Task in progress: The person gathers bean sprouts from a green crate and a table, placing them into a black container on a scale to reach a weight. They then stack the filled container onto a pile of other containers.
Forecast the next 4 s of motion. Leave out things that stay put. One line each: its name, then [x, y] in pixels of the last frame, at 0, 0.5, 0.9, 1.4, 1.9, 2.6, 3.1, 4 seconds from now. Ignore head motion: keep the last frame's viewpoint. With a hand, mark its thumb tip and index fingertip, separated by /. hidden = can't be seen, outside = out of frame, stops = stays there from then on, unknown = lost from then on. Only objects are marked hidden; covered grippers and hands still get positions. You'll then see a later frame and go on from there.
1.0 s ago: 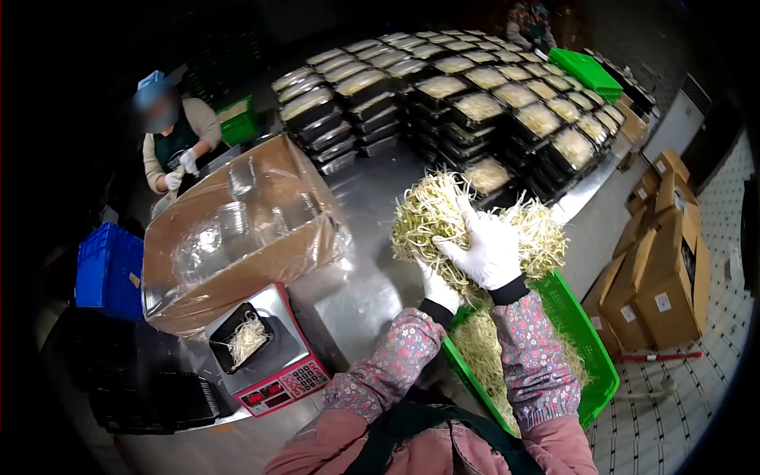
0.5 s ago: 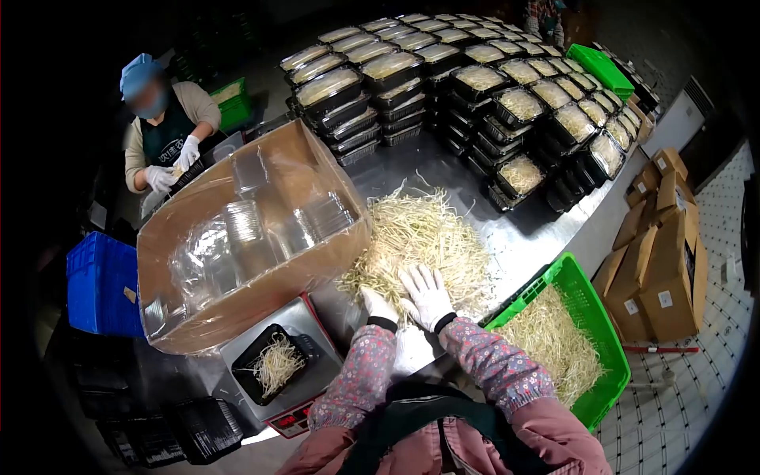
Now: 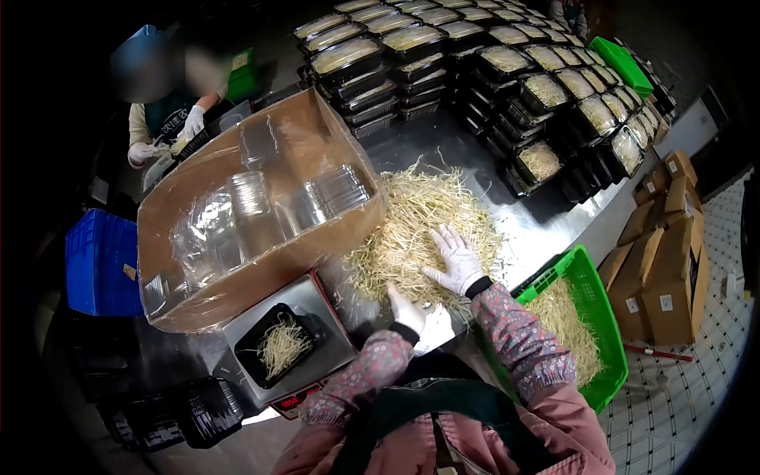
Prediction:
left hand: [385, 279]/[406, 285] [393, 278]/[405, 279] [383, 313]/[389, 300] [391, 305]/[365, 285] [409, 305]/[403, 260] [407, 321]/[412, 294] [413, 278]/[403, 244] [413, 314]/[405, 271]
right hand: [426, 269]/[436, 229] [432, 286]/[436, 242] [414, 260]/[413, 214] [430, 287]/[411, 250] [449, 293]/[426, 250] [443, 256]/[425, 222] [447, 271]/[434, 235] [430, 288]/[414, 238]

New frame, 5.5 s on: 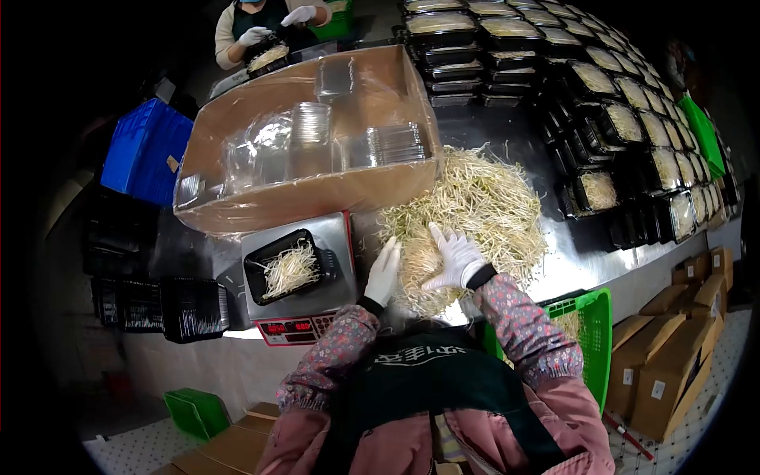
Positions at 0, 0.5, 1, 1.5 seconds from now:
black plastic container with sprouts: [284, 267] [284, 267] [285, 265] [313, 247]
handful of bean sprouts: hidden [430, 249] [444, 240] [385, 235]
left hand: [394, 251]/[396, 240] [242, 293]/[226, 284] [258, 279]/[256, 279] [278, 248]/[271, 231]
right hand: [427, 288]/[438, 222] [439, 284]/[444, 218] [452, 265]/[460, 214] [408, 256]/[397, 203]

